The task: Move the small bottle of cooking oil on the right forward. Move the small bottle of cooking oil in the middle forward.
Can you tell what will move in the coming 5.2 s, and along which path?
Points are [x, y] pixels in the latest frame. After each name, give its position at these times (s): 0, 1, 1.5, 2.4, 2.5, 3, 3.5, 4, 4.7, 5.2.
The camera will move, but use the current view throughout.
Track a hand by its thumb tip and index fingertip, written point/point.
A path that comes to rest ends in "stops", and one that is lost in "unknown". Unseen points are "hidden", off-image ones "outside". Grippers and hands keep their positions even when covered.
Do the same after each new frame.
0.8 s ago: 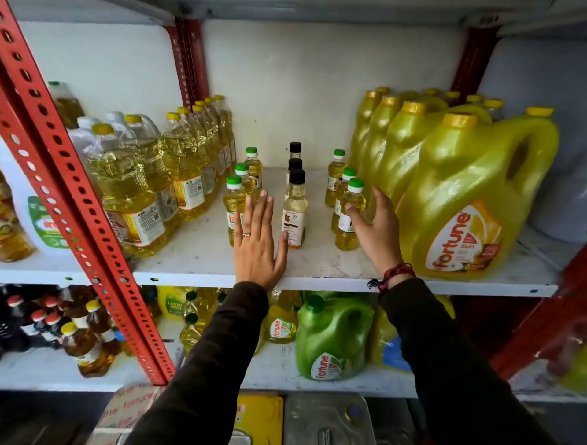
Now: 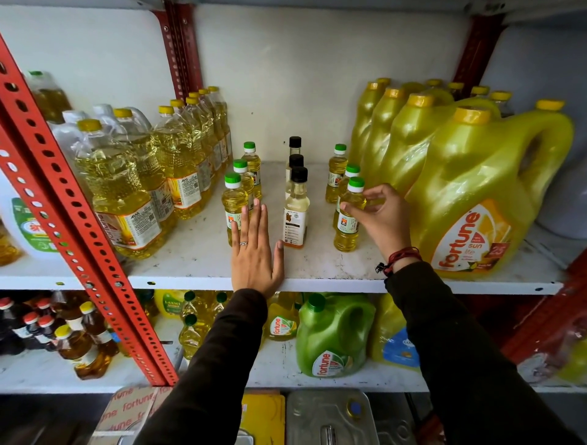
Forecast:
small green-capped oil bottle: [349, 217] [352, 220] [364, 239] stops
small black-capped oil bottle: [295, 211] [295, 211] [295, 211] [295, 211] [295, 211] [295, 212] [293, 213] [294, 223] [297, 235] [296, 236]
left hand: [278, 237]/[258, 204] [278, 237]/[258, 205] [277, 237]/[257, 205] [276, 238]/[258, 206] [273, 238]/[257, 206] [268, 243]/[253, 211] stops
right hand: [342, 205]/[363, 194] [344, 210]/[356, 196] [354, 228]/[367, 212] [338, 181]/[368, 153] [307, 185]/[331, 161] [286, 202]/[299, 200] [286, 201]/[296, 195] [289, 206]/[296, 207] [291, 216]/[301, 215] [289, 217]/[303, 217]

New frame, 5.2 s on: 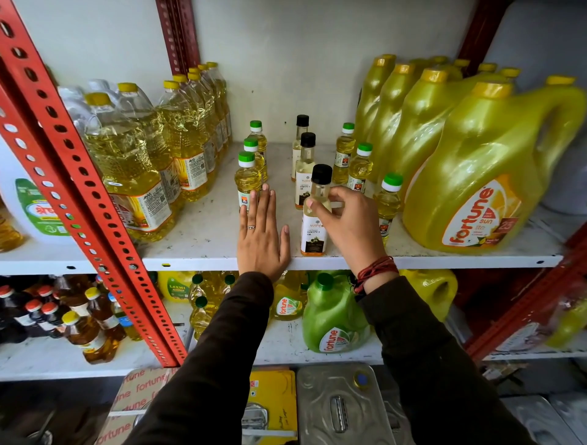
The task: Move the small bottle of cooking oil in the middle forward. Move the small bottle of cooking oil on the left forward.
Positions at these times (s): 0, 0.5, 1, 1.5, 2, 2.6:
small green-capped oil bottle: [248, 186] [248, 186] [248, 186] [245, 194] [245, 195] [238, 217]
left hand: [283, 224]/[265, 191] [262, 212]/[245, 176] [208, 221]/[193, 187] stops
right hand: [309, 195]/[321, 195] [313, 163]/[343, 139] [237, 171]/[246, 158] [223, 175]/[255, 172] [233, 181]/[245, 172] [222, 202]/[239, 188]

